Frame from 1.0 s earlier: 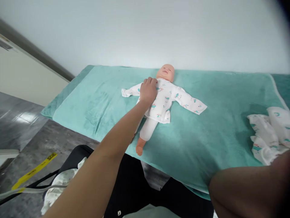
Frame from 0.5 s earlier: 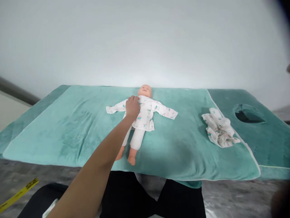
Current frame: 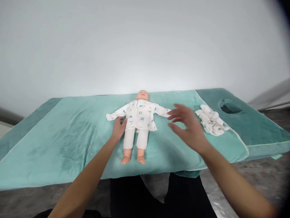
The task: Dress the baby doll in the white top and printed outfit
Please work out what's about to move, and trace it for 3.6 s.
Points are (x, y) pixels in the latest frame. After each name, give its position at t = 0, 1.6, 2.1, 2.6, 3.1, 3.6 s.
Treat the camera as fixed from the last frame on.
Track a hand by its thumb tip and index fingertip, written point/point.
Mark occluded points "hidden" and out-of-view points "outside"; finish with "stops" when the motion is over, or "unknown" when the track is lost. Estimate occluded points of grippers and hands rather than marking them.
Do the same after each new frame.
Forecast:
white printed baby pants: (212, 121) (180, 115) (151, 107) (136, 111) (119, 152) (125, 146)
right hand: (166, 123)/(167, 110) (182, 109)/(188, 112) (170, 87)/(172, 88) (144, 114)/(144, 99) unknown

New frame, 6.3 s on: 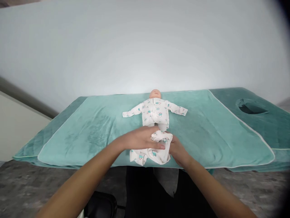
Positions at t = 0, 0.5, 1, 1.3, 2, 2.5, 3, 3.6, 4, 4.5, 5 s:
white printed baby pants: (155, 151) (162, 152) (161, 156) (163, 154) (159, 147) (157, 140) (156, 139) (155, 138) (153, 138) (151, 140) (153, 141)
left hand: (166, 148)/(164, 140) (163, 147)/(162, 142) (163, 154)/(162, 147) (167, 151)/(164, 143) (163, 139)/(161, 134) (156, 124)/(155, 122) (154, 121)/(154, 116) (160, 130)/(162, 127) (153, 118)/(154, 118) (154, 120)/(155, 120) (153, 126)/(152, 124)
right hand: (157, 143)/(157, 140) (163, 147)/(164, 143) (167, 147)/(167, 146) (170, 147)/(167, 142) (172, 141)/(173, 137) (177, 135)/(177, 132) (177, 134)/(176, 130) (162, 123)/(161, 124) (155, 127)/(154, 125) (152, 129)/(152, 130) (151, 134)/(148, 131)

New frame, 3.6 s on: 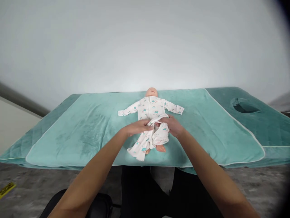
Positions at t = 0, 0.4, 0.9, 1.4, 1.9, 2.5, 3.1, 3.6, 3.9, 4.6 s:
white printed baby pants: (151, 138) (149, 138) (146, 140) (149, 141) (153, 138) (151, 138) (151, 137) (149, 141) (145, 152) (146, 149)
left hand: (156, 129)/(158, 127) (149, 117)/(150, 117) (150, 120)/(151, 119) (148, 126)/(148, 124) (148, 129)/(148, 125) (149, 131)/(149, 126) (151, 136)/(148, 124) (143, 138)/(143, 135) (144, 151)/(140, 150) (142, 148)/(140, 145)
right hand: (158, 122)/(158, 123) (151, 126)/(151, 125) (148, 128)/(148, 129) (147, 134)/(144, 130) (148, 132)/(147, 132) (149, 135)/(147, 133) (146, 133)/(146, 129) (149, 140)/(145, 134) (145, 144)/(144, 138) (147, 146)/(143, 140)

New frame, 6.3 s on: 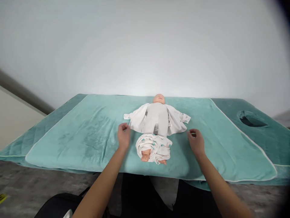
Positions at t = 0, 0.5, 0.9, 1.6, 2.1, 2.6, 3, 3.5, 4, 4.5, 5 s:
white printed baby pants: (154, 148) (154, 155) (156, 155) (157, 147) (159, 140) (158, 139) (160, 141) (160, 143) (159, 142) (159, 137) (158, 139)
right hand: (185, 131)/(185, 132) (162, 150)/(162, 149) (164, 151)/(164, 151) (162, 133)/(161, 121) (167, 124)/(162, 120) (167, 117)/(164, 111) (168, 117)/(167, 116) (168, 120)/(168, 118) (166, 120)/(169, 122) (166, 113)/(170, 118) (167, 121)/(168, 120)

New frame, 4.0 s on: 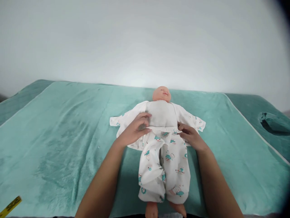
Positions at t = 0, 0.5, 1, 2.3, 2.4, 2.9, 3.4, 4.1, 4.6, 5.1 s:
white printed baby pants: (164, 163) (163, 153) (162, 157) (163, 159) (162, 158) (162, 150) (162, 151) (160, 148) stops
baby doll: (163, 128) (163, 128) (163, 128) (163, 128) (163, 128) (161, 122) (161, 123) (161, 121) stops
left hand: (152, 128)/(147, 129) (150, 113)/(146, 118) (146, 135)/(147, 129) (153, 124)/(152, 123) (153, 123)/(150, 123) (152, 108)/(150, 109) (147, 124)/(150, 124) (150, 116)/(147, 115) (154, 121)/(153, 116) (156, 119)/(155, 116)
right hand: (177, 132)/(181, 134) (176, 119)/(180, 126) (178, 134)/(177, 129) (179, 122)/(177, 122) (180, 121)/(177, 121) (177, 111)/(176, 113) (177, 119)/(174, 120) (176, 122)/(174, 121) (175, 120)/(172, 119) (174, 123)/(169, 117)

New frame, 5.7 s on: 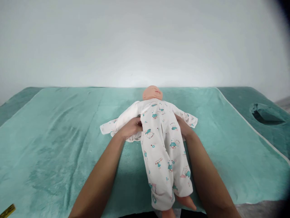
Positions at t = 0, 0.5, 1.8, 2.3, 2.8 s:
white printed baby pants: (164, 151) (164, 152) (159, 149) (163, 152) (155, 150)
left hand: (147, 131)/(151, 126) (144, 128)/(150, 128) (150, 119)/(149, 112) (153, 126)/(151, 118) (148, 120)/(147, 113)
right hand: (167, 123)/(163, 112) (167, 124)/(163, 114) (165, 119)/(162, 117) (165, 120)/(160, 116) (164, 122)/(159, 119)

